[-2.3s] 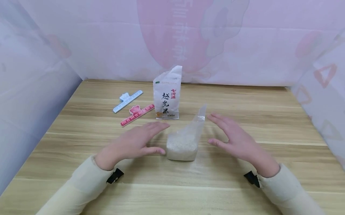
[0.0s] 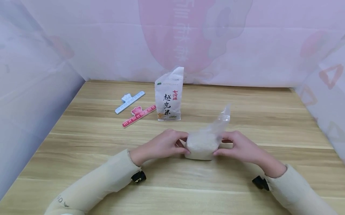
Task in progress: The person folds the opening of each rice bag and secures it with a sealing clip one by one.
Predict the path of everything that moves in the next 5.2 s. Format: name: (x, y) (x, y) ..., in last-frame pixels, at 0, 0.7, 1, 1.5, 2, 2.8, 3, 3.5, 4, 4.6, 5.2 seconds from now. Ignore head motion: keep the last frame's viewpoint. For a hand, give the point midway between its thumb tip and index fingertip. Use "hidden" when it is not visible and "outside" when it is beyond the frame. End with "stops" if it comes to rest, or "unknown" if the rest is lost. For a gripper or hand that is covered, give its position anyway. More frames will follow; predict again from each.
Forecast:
clear plastic bag of rice: (204, 143) (217, 142) (219, 140) stops
left hand: (186, 149) (199, 149) (202, 147) (206, 139) (213, 125) (215, 128) (215, 127) (212, 126) (213, 128) (213, 126) (209, 127)
right hand: (208, 149) (220, 148) (223, 146) (227, 138) (234, 123) (228, 124) (229, 123) (228, 120) (228, 120) (225, 119) (226, 118)

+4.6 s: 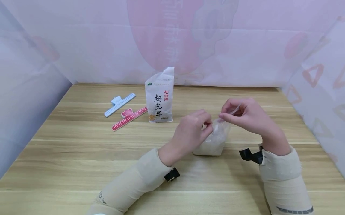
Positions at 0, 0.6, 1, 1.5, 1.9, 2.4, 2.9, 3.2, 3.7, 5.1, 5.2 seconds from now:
left hand: (205, 125) (201, 126) (198, 126) (201, 126) (210, 120) (212, 119) (212, 119) (212, 119) (212, 119) (207, 126) (206, 127)

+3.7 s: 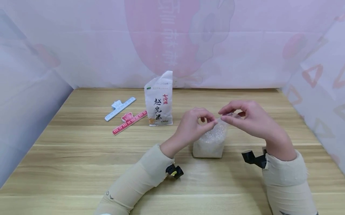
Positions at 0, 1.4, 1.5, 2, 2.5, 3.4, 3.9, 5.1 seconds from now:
left hand: (211, 122) (207, 129) (205, 129) (202, 130) (200, 130) (201, 131) (199, 132) (178, 131)
right hand: (216, 117) (216, 121) (216, 122) (220, 121) (224, 119) (209, 128) (210, 131) (209, 131)

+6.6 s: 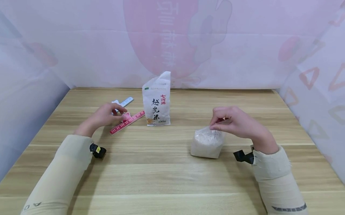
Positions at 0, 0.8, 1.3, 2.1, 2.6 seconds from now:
red piano-pattern sealing clip: (128, 121) (127, 122) (127, 123) (125, 123) (137, 124)
left hand: (122, 115) (123, 117) (125, 117) (121, 120) (133, 120)

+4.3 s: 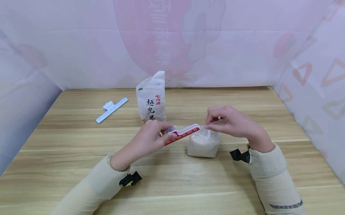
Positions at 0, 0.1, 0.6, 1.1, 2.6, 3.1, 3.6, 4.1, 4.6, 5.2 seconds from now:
red piano-pattern sealing clip: (177, 135) (177, 135) (180, 136) (182, 134) (186, 133) (191, 131) (193, 130) (194, 130) (195, 130) (205, 126)
left hand: (172, 136) (172, 136) (174, 136) (176, 136) (182, 133) (186, 132) (189, 131) (189, 132) (190, 130) (199, 127)
right hand: (203, 130) (203, 129) (203, 129) (202, 129) (218, 127) stops

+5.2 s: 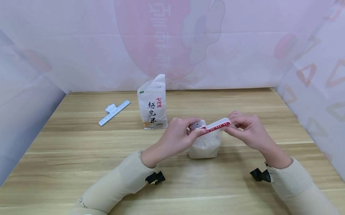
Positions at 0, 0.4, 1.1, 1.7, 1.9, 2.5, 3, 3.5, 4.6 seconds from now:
red piano-pattern sealing clip: (206, 128) (207, 128) (210, 127) (210, 127) (210, 127) (209, 126) (208, 125) (208, 125) (209, 119)
left hand: (200, 130) (201, 128) (205, 128) (203, 127) (200, 127) (186, 140) (188, 147) (191, 145) (191, 140)
right hand: (218, 129) (218, 129) (217, 129) (217, 131) (217, 134) (212, 143) (210, 144) (209, 146) (209, 140)

